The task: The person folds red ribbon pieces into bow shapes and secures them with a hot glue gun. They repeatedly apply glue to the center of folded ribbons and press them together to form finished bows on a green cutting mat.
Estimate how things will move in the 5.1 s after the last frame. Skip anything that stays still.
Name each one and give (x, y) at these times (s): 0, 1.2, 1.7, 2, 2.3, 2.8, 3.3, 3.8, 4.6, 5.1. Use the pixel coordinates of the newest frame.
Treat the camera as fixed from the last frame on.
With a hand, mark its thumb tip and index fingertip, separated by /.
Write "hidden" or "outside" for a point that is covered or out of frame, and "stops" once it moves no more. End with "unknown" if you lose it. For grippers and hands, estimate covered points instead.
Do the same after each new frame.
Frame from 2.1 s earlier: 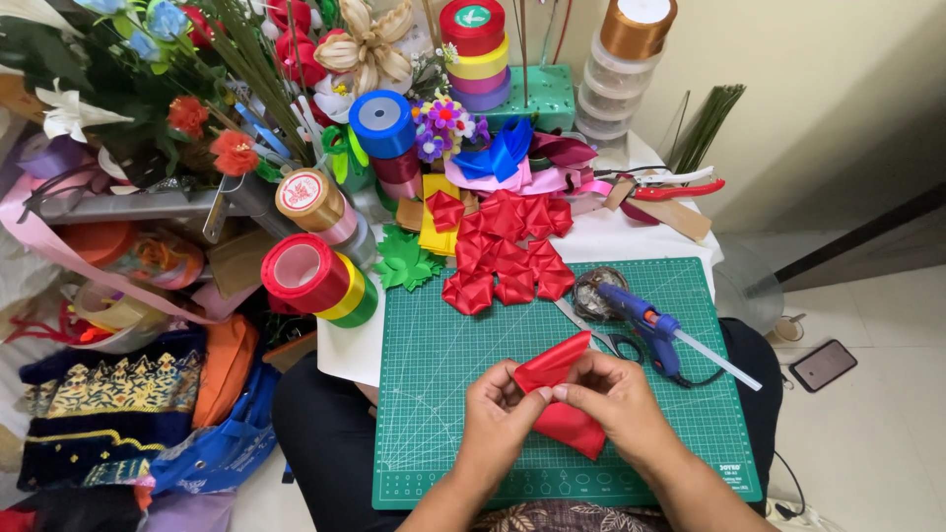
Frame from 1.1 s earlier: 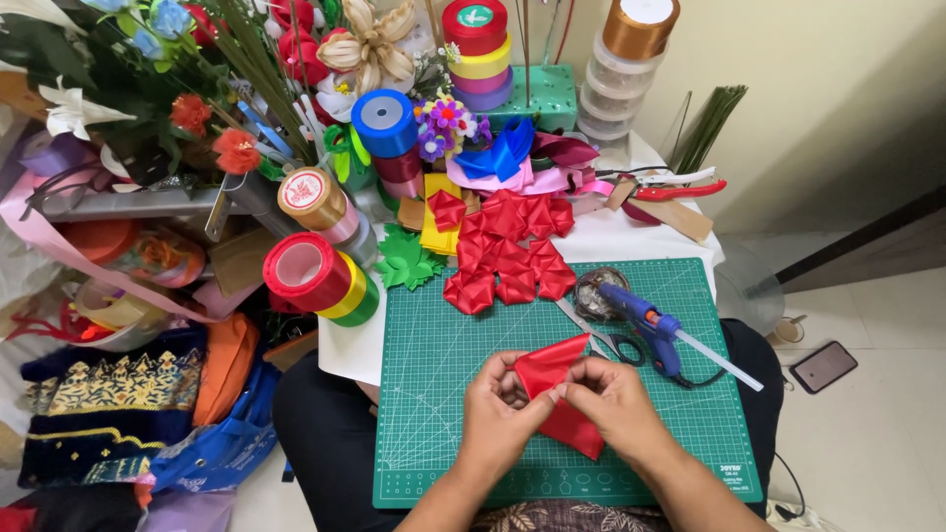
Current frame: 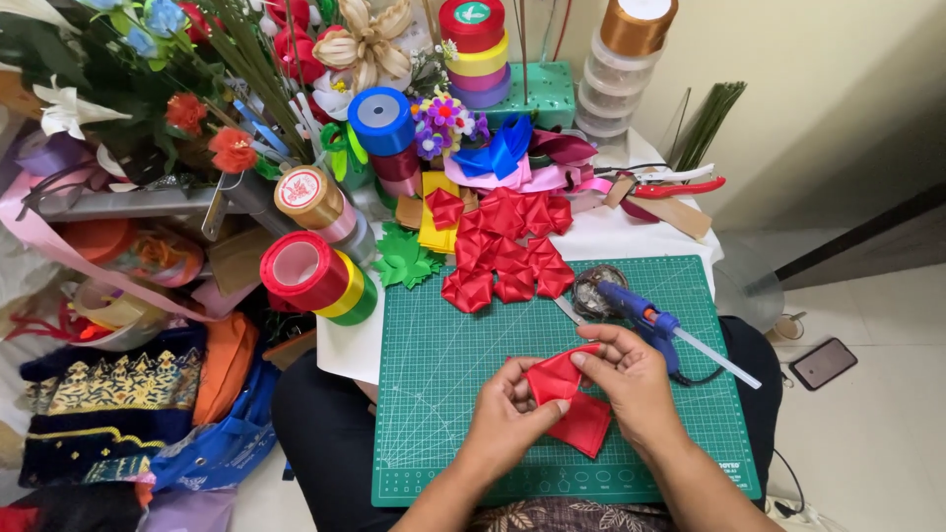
folded red satin ribbon piece: (556, 377) (549, 410) (553, 407) (552, 405) (553, 404) (547, 401) (538, 397) (543, 388) (537, 391) (550, 367)
left hand: (566, 403)/(551, 373) (544, 379)/(545, 382) (546, 377)/(550, 374) (541, 381)/(546, 367) (541, 380)/(544, 366) (538, 377)/(537, 364) (543, 374)/(534, 357) (549, 378)/(538, 349) (558, 391)/(531, 325) (548, 384)/(515, 330)
right hand: (576, 358)/(578, 333) (565, 385)/(558, 387) (570, 388)/(563, 386) (570, 391)/(562, 387) (570, 392)/(561, 388) (580, 389)/(556, 381) (567, 396)/(549, 378) (555, 384)/(556, 390) (559, 383)/(558, 376) (565, 377)/(569, 353)

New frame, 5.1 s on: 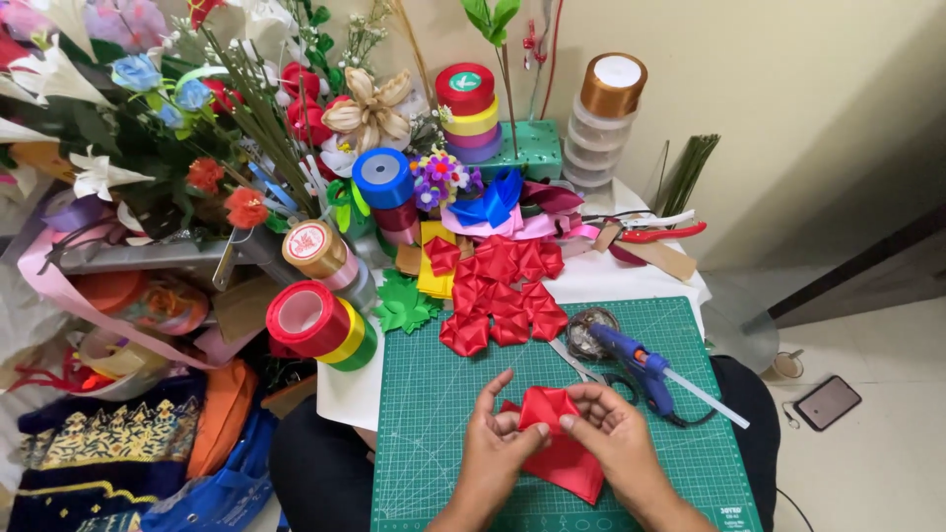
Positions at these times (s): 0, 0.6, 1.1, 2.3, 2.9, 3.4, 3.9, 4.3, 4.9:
red satin ribbon strip: (565, 463) (565, 463) (565, 463) (565, 463) (579, 455) (606, 430) (589, 425) (537, 465) (536, 484)
blue hot glue gun: (631, 355) (631, 355) (631, 355) (631, 355) (631, 355) (631, 355) (631, 355) (631, 355) (654, 373)
left hand: (545, 426)/(511, 372) (544, 427)/(508, 373) (540, 432)/(504, 371) (471, 245)/(465, 234) (440, 364)/(418, 329) (507, 342)/(530, 331) (539, 400)/(520, 369) (520, 413)/(516, 399) (520, 418)/(523, 403)
right hand: (561, 419)/(565, 395) (560, 419)/(579, 401) (556, 420)/(567, 401) (565, 460)/(566, 430) (600, 415)/(589, 405) (614, 418)/(606, 406) (589, 424)/(590, 408) (658, 413)/(689, 396) (654, 400)/(649, 396)

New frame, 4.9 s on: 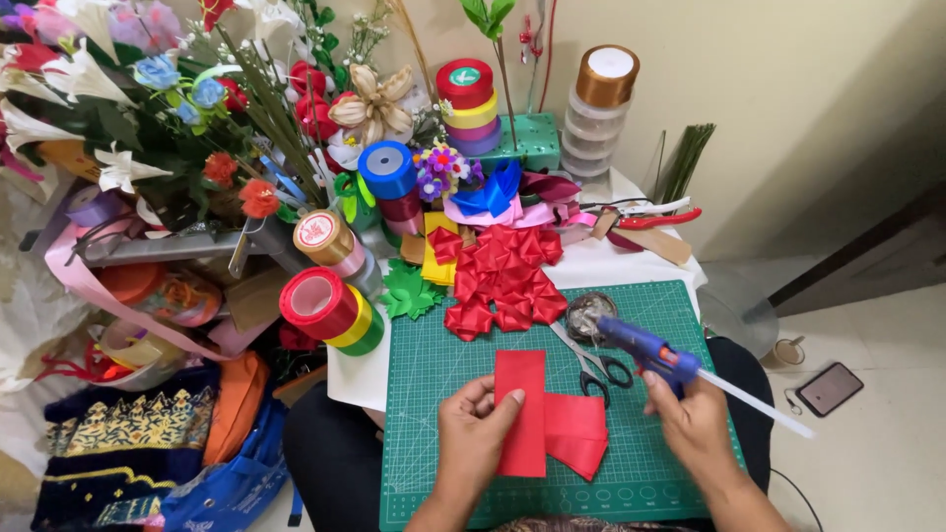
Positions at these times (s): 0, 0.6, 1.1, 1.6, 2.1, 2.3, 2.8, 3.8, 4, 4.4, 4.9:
red satin ribbon strip: (520, 412) (526, 414) (529, 416) (530, 416) (532, 415) (532, 414) (535, 415) (485, 369) stops
blue hot glue gun: (647, 350) (631, 400) (631, 400) (631, 399) (628, 401) (629, 399) (631, 401) (617, 443) (616, 440) (605, 437) (598, 433)
left hand: (518, 393)/(522, 380) (522, 396)/(526, 380) (525, 397)/(528, 383) (526, 398)/(529, 382) (528, 398)/(531, 384) (527, 399)/(530, 385) (529, 399)/(530, 384) (475, 349)/(474, 359) stops
right hand: (648, 377)/(644, 374) (631, 427)/(646, 398) (629, 426)/(645, 397) (630, 426)/(650, 395) (629, 427)/(644, 399) (628, 424)/(636, 406) (629, 428)/(642, 405) (619, 468)/(621, 448) (616, 462)/(619, 454) (609, 460)/(613, 454) (605, 456)/(610, 454)

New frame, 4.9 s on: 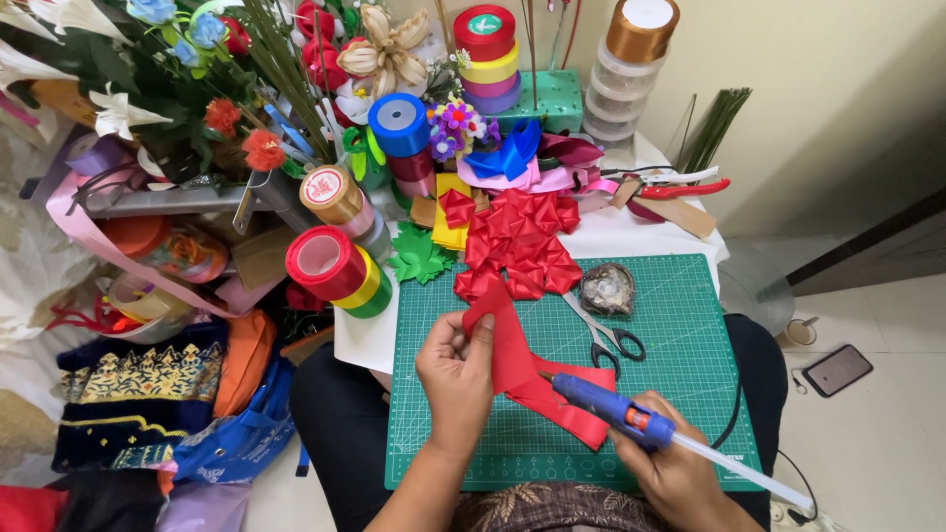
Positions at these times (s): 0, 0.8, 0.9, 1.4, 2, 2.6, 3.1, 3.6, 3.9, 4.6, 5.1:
red satin ribbon strip: (503, 340) (532, 385) (539, 387) (601, 426) (564, 334) (549, 350) (543, 348) (539, 349) (534, 350) (546, 358) (567, 377)
blue hot glue gun: (612, 408) (640, 302) stops
left hand: (487, 321)/(487, 329) (537, 366)/(528, 363) (547, 372)/(541, 367) (593, 433)/(596, 428) (555, 379)/(579, 347) (549, 363)/(560, 374) (544, 363)/(555, 363) (562, 367)/(556, 369) (562, 366)/(557, 365) (570, 374)/(546, 333) (572, 402)/(570, 363)
right hand: (614, 430)/(619, 428) (652, 372)/(694, 341) (661, 388)/(676, 359) (609, 400)/(603, 402) (609, 370)/(602, 364) (588, 379)/(587, 376) (576, 370)/(585, 370) (574, 367)/(584, 370) (570, 372)/(584, 370) (578, 371)/(581, 376) (594, 358)/(592, 325)

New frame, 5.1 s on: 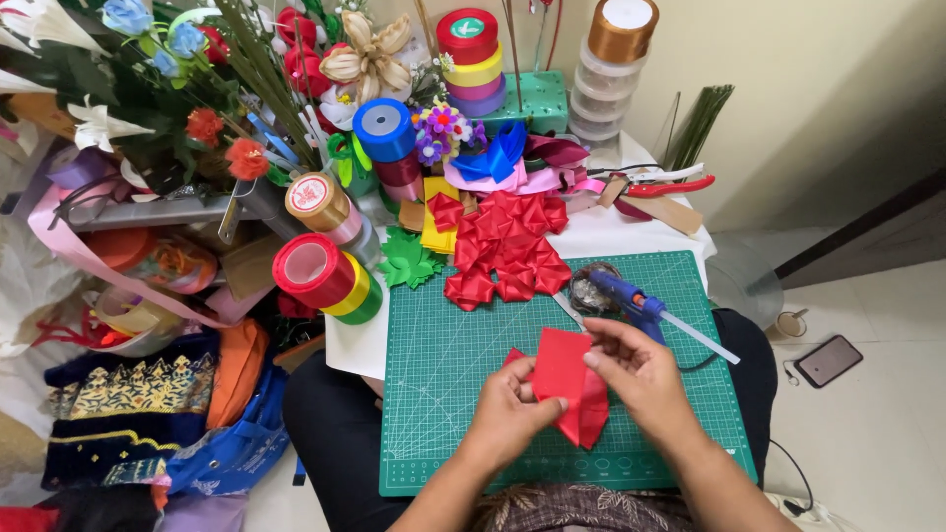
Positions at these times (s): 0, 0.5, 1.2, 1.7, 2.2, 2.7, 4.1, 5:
red satin ribbon strip: (562, 377) (561, 379) (548, 390) (547, 390) (545, 388) (548, 382) (529, 345) (509, 336)
blue hot glue gun: (630, 299) (630, 299) (630, 299) (630, 299) (630, 299) (630, 299) (630, 299) (620, 387)
left hand: (567, 401)/(564, 362) (555, 380)/(562, 361) (546, 373)/(560, 360) (545, 374)/(559, 356) (547, 371)/(552, 352) (541, 365)/(535, 336) (526, 360)/(508, 336) (509, 353)/(503, 345)
right hand: (587, 357)/(585, 324) (586, 359)/(575, 343) (585, 387)/(563, 372) (583, 390)/(561, 375) (574, 394)/(553, 377) (559, 396)/(549, 379) (665, 361)/(657, 371) (615, 408)/(619, 384)

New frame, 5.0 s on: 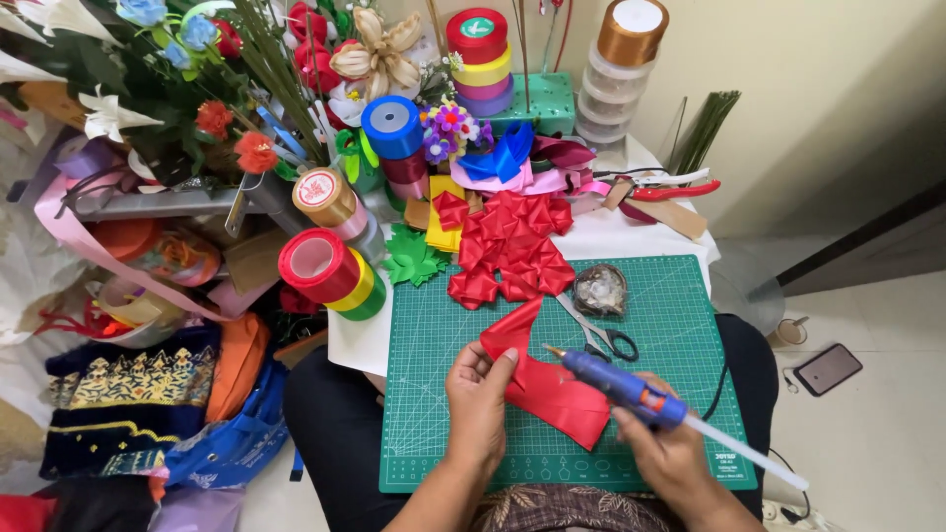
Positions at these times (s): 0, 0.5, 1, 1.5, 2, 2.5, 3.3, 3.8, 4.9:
red satin ribbon strip: (511, 335) (517, 335) (519, 334) (520, 334) (517, 335) (527, 338) (517, 336) (514, 334) (543, 350)
blue hot glue gun: (622, 389) (608, 393) (607, 391) (606, 389) (619, 383) (621, 381) (637, 328) (636, 294) (636, 295)
left hand: (512, 352)/(506, 344) (516, 353)/(510, 350) (518, 355)/(510, 352) (519, 353)/(511, 352) (515, 353)/(508, 353) (524, 358)/(519, 357) (518, 354)/(512, 350) (519, 352)/(514, 348) (548, 368)/(539, 358)
right hand: (616, 409)/(621, 386) (603, 411)/(605, 401) (601, 410)/(606, 409) (601, 409)/(608, 411) (613, 403)/(614, 391) (613, 401)/(615, 395) (628, 351)/(637, 347) (624, 321)/(643, 311) (556, 394)/(561, 383)

